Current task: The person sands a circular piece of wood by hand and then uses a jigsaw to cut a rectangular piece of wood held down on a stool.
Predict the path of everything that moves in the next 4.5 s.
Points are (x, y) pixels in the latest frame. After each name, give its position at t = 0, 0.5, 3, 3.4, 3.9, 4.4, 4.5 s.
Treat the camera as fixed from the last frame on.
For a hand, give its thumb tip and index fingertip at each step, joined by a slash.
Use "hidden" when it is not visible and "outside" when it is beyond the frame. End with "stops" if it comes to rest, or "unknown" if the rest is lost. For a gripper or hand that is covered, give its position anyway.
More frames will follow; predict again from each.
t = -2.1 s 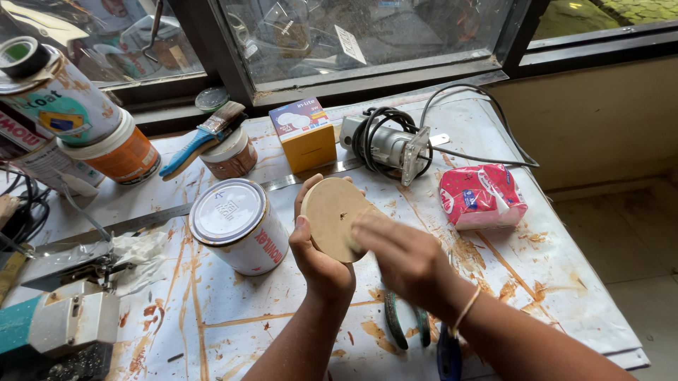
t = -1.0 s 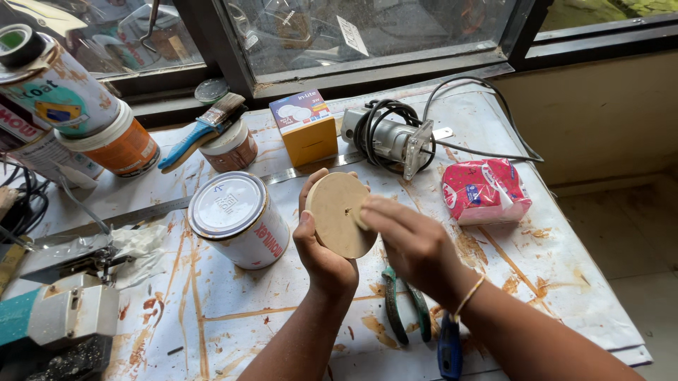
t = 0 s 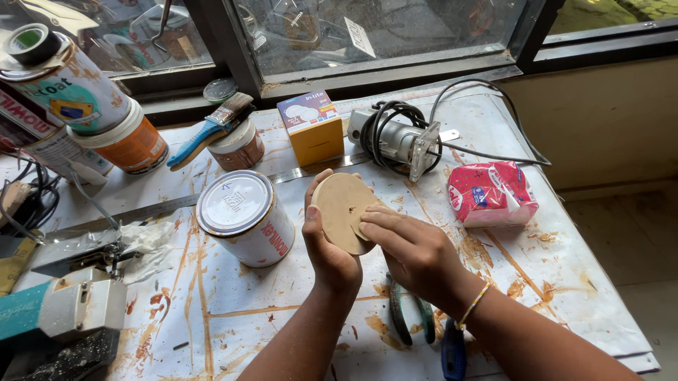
round wooden disc with center hole: (347, 213) (345, 212) hidden (338, 198) (338, 211) (327, 212) (329, 214)
small folded piece of sandpaper: (359, 225) (353, 240) (397, 186) hidden hidden hidden hidden
left hand: (309, 210)/(326, 174) (305, 209)/(324, 172) outside (302, 192)/(327, 159) (298, 212)/(311, 179) (292, 216)/(300, 179) (296, 214)/(304, 177)
right hand: (379, 232)/(361, 230) (374, 243)/(347, 245) (414, 187)/(401, 189) (393, 218)/(372, 213) (363, 238)/(340, 232) (375, 236)/(348, 222) (374, 232)/(349, 222)

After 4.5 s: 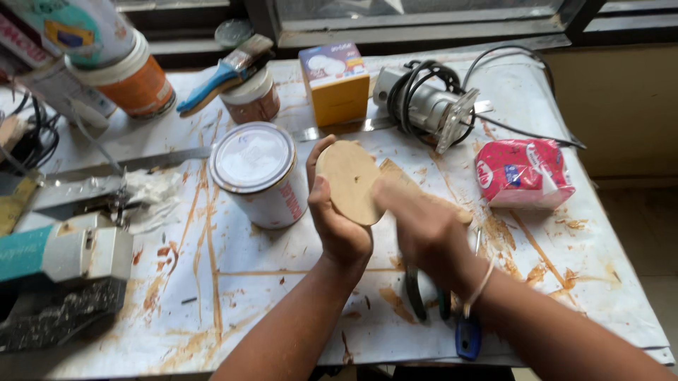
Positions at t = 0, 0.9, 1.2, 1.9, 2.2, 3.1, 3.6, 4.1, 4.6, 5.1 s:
round wooden disc with center hole: (352, 182) (358, 182) (365, 184) (366, 183) (368, 192) (377, 195) (382, 187) (384, 190) (392, 195) (395, 199)
small folded piece of sandpaper: hidden hidden (373, 173) (366, 189) (379, 179) (380, 182) (381, 185) hidden hidden hidden
left hand: (318, 179)/(327, 139) (331, 180)/(338, 141) (339, 183)/(348, 142) (338, 185)/(348, 145) (337, 191)/(351, 151) (354, 193)/(365, 149) (365, 200)/(372, 152) (369, 191)/(371, 143) (376, 195)/(377, 142) (379, 200)/(381, 141)
right hand: (398, 205)/(373, 193) (386, 193)/(362, 185) (386, 187)/(367, 173) (383, 198)/(358, 185) (396, 194)/(370, 181) (392, 186)/(372, 175) (398, 197)/(376, 184) (395, 189)/(383, 178) (402, 180)/(388, 169) (405, 177)/(390, 167)

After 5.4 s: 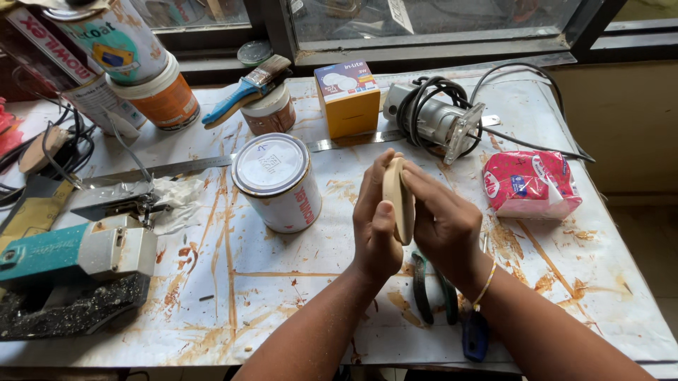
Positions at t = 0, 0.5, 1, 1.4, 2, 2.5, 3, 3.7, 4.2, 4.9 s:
round wooden disc with center hole: (399, 200) (400, 203) (399, 205) (389, 197) (382, 191) (388, 196) (396, 201) (388, 193) (392, 194) (395, 202)
small folded piece of sandpaper: hidden (403, 167) hidden hidden hidden hidden (400, 178) (382, 195) (389, 184) (400, 168)
left hand: (383, 203)/(387, 149) (378, 205)/(384, 149) (384, 216)/(391, 155) (371, 211)/(378, 151) (362, 209)/(372, 147) (366, 207)/(372, 148) (368, 208)/(373, 150) (366, 201)/(376, 151) (366, 202)/(375, 153) (374, 202)/(382, 152)
right hand: (411, 188)/(395, 178) (409, 189)/(393, 180) (411, 189)/(395, 180) (408, 198)/(388, 190) (403, 208)/(381, 201) (409, 201)/(388, 192) (411, 196)/(391, 188) (401, 205)/(378, 199) (399, 203)/(378, 194) (410, 192)/(388, 180)

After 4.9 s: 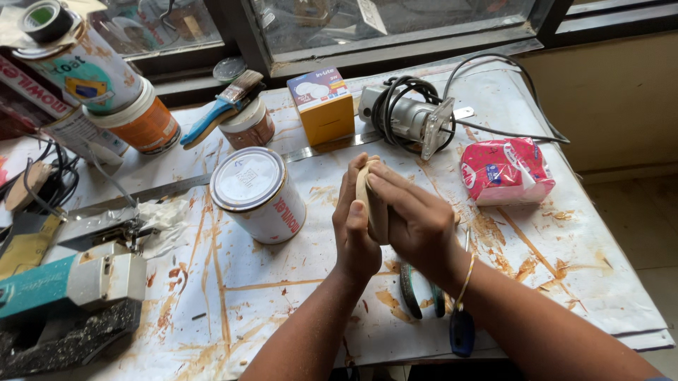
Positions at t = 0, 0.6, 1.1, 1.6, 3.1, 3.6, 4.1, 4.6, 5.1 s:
round wooden disc with center hole: (373, 203) (372, 197) (359, 198) (346, 194) (373, 199) (393, 215) (360, 200) stops
small folded piece of sandpaper: (370, 170) hidden hidden (397, 190) (409, 230) hidden hidden hidden hidden
left hand: (351, 205)/(357, 156) (355, 200)/(360, 154) (309, 191)/(348, 147) (299, 195)/(331, 143) (381, 205)/(369, 186) (295, 256)/(316, 148) (312, 201)/(338, 154) (304, 194)/(333, 150) (320, 196)/(340, 149)
right hand: (382, 193)/(359, 184) (379, 199)/(361, 194) (419, 167)/(407, 163) (413, 193)/(386, 177) (394, 205)/(389, 188) (418, 202)/(420, 193) (399, 194)/(384, 176) (398, 205)/(390, 161) (394, 212)/(360, 190)

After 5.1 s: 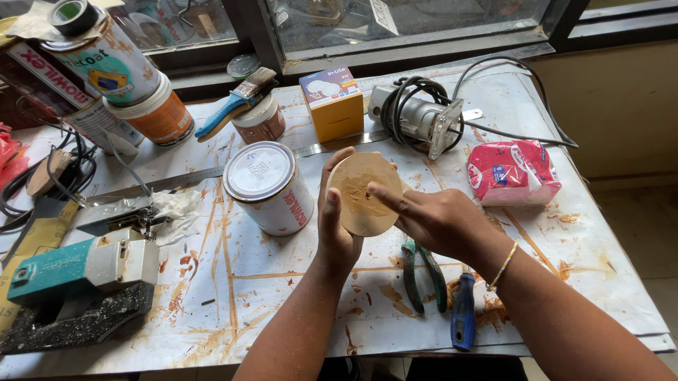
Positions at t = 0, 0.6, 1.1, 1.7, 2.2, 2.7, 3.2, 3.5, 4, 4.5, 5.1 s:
round wooden disc with center hole: (364, 194) (357, 192) (363, 180) (391, 200) (385, 196) (361, 192) (267, 169) (260, 168) stops
small folded piece of sandpaper: hidden (405, 216) (420, 202) (405, 194) (396, 209) (432, 173) (421, 189) (404, 209) (392, 223) (391, 229) (390, 232)
teal and silver jigsaw: (90, 275) (90, 275) (90, 275) (90, 275) (90, 275) (90, 275) (90, 275) (90, 275) (90, 275) (95, 280) (109, 281)
left hand: (330, 190)/(350, 146) (301, 186)/(339, 152) (394, 215)/(348, 145) (410, 227)/(382, 161) (410, 220)/(376, 161) (328, 168)/(360, 170) (217, 146)/(248, 156) (247, 152)/(220, 163) (260, 213)/(183, 172) (126, 305)/(95, 290) (141, 325)/(104, 296)
right hand: (401, 209)/(369, 186) (391, 218)/(387, 166) (406, 194)/(406, 164) (418, 185)/(412, 186) (409, 206)/(401, 217) (434, 161)/(427, 154) (422, 173)/(412, 162) (409, 192)/(394, 185) (405, 205)/(393, 199) (408, 213)/(394, 205) (405, 227)/(392, 192)

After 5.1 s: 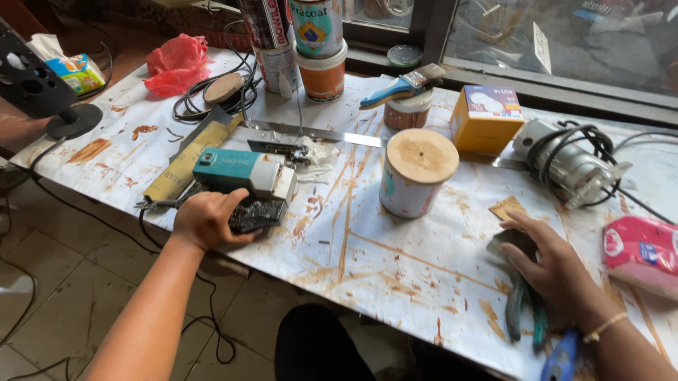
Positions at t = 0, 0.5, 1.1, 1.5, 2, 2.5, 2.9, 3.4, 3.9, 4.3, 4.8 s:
teal and silver jigsaw: (242, 185) (234, 201) (155, 227) (102, 220) (38, 177) (110, 125) (109, 105) (30, 110) (12, 97) (89, 118) (201, 244)
left hand: (259, 229)/(244, 194) (246, 234)/(215, 193) (56, 250)/(39, 211) outside outside outside outside outside outside outside (68, 260)/(127, 163)
right hand: (509, 249)/(511, 214) (522, 291)/(532, 242) (310, 186)/(310, 166) (205, 134)/(204, 131) (177, 109)/(177, 119) (230, 56)/(228, 66) (235, 45)/(237, 56) (166, 50)/(179, 76) (138, 29)/(161, 68) (227, 114)/(227, 136) (32, 324)/(96, 300)

